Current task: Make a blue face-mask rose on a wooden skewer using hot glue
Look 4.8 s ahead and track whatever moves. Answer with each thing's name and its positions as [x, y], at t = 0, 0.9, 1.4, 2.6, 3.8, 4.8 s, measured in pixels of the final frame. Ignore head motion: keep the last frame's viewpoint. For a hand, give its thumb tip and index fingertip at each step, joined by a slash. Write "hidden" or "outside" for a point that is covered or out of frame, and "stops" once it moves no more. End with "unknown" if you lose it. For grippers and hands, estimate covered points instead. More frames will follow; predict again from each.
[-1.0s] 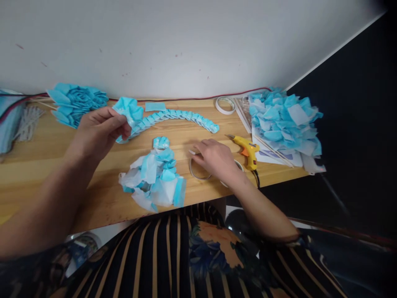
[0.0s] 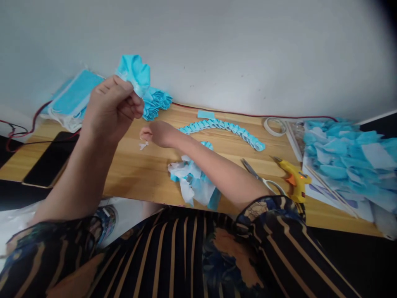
folded blue mask petal: [135, 74] [126, 127] [137, 118] [212, 141] [249, 151] [246, 159]
left hand: [135, 84]/[126, 95] [124, 129]/[120, 136] [145, 126]/[137, 133] [212, 147]/[202, 152] [125, 141]/[123, 141] [127, 145]/[129, 143]
right hand: [144, 135]/[143, 140] [263, 161]/[255, 155] [262, 188]/[253, 184] [213, 144]/[211, 144] [245, 153]/[245, 152] [243, 160]/[242, 162]

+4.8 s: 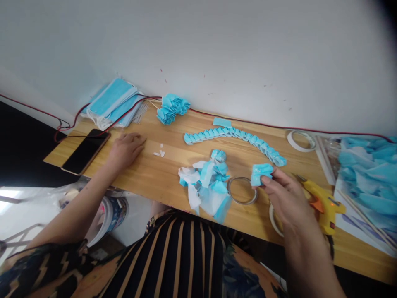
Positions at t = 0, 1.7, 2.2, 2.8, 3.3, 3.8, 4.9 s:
folded blue mask petal: [261, 174] [266, 181] [263, 175] [247, 167] [244, 160] [237, 145] [226, 144]
right hand: [257, 175]/[256, 177] [262, 182]/[261, 184] [258, 176]/[257, 179] [245, 170]/[246, 172] [241, 161]/[243, 166] [248, 148]/[244, 129] [229, 147]/[221, 130]

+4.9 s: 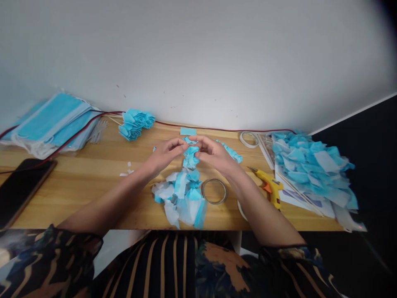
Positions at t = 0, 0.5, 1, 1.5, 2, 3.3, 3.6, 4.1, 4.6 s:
folded blue mask petal: [192, 155] [185, 148] [185, 143] [172, 127] [166, 129] stops
left hand: [190, 147]/[186, 151] [182, 143]/[178, 146] [176, 135]/[176, 140] [148, 116]/[152, 136] [144, 114]/[145, 133] [147, 167]/[144, 183] [123, 200]/[125, 185] [146, 173]/[141, 184] [155, 164]/[155, 170]
right hand: [195, 156]/[187, 141] [196, 146]/[189, 135] [193, 147]/[189, 136] [179, 128]/[175, 122] [180, 121]/[173, 117] [197, 154]/[191, 155] [191, 156]/[188, 159] [195, 152]/[192, 155] [191, 157]/[190, 161]

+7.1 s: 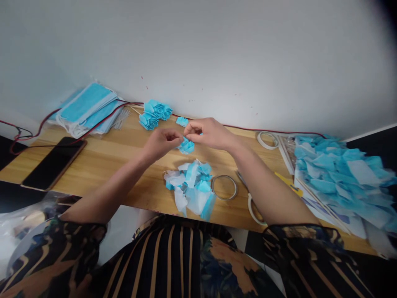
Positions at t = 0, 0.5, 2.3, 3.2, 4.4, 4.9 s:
folded blue mask petal: [186, 147] [157, 139] [176, 144] [172, 141] hidden [165, 143]
left hand: [183, 139]/[180, 143] [152, 133]/[147, 143] [168, 145]/[170, 147] [166, 145]/[164, 151] unknown
right hand: [189, 136]/[186, 137] [176, 136]/[169, 134] [179, 139]/[180, 141] [175, 136]/[171, 137] [182, 147]/[174, 147] [179, 148]/[172, 148]

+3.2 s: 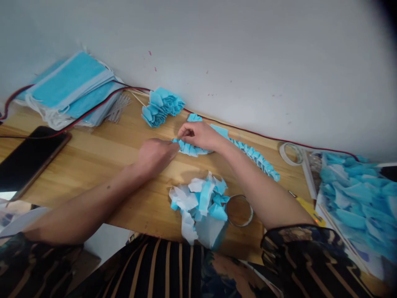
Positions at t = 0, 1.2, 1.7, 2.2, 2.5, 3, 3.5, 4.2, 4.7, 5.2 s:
folded blue mask petal: [181, 145] hidden [171, 147] [170, 146] [170, 146] hidden hidden hidden hidden hidden
long chain of blue petals: [234, 144] [234, 144] [234, 144] [234, 144] [234, 144] [221, 154] [217, 156] [215, 151] [227, 142] [227, 142]
right hand: [184, 139]/[179, 139] [193, 156]/[182, 153] [189, 156]/[179, 152] [186, 157]/[181, 156] [205, 157]/[192, 149] [251, 188]/[233, 173] [240, 175]/[228, 159] [281, 181]/[271, 169] [223, 137]/[220, 137] [239, 121]/[233, 119]

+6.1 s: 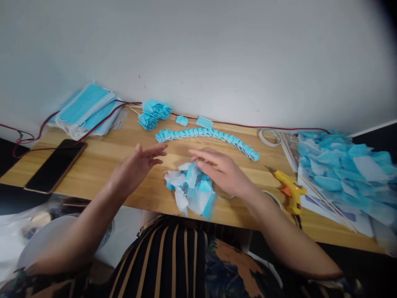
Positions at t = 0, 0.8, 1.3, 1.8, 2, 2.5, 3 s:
small white scrap: [146, 151] [146, 151] [147, 151] [150, 146] [158, 153] [175, 160] [181, 165]
left hand: [144, 143]/[166, 150] [139, 155]/[144, 147] [130, 156]/[137, 153] [134, 153]/[139, 155] [151, 156]/[154, 159] [172, 159]/[174, 162] [175, 160]/[176, 167]
right hand: [199, 161]/[185, 151] [164, 151]/[153, 149] [150, 150]/[151, 154] [149, 143]/[149, 149] [160, 149]/[157, 154] [183, 165]/[171, 159] [187, 170]/[173, 166]

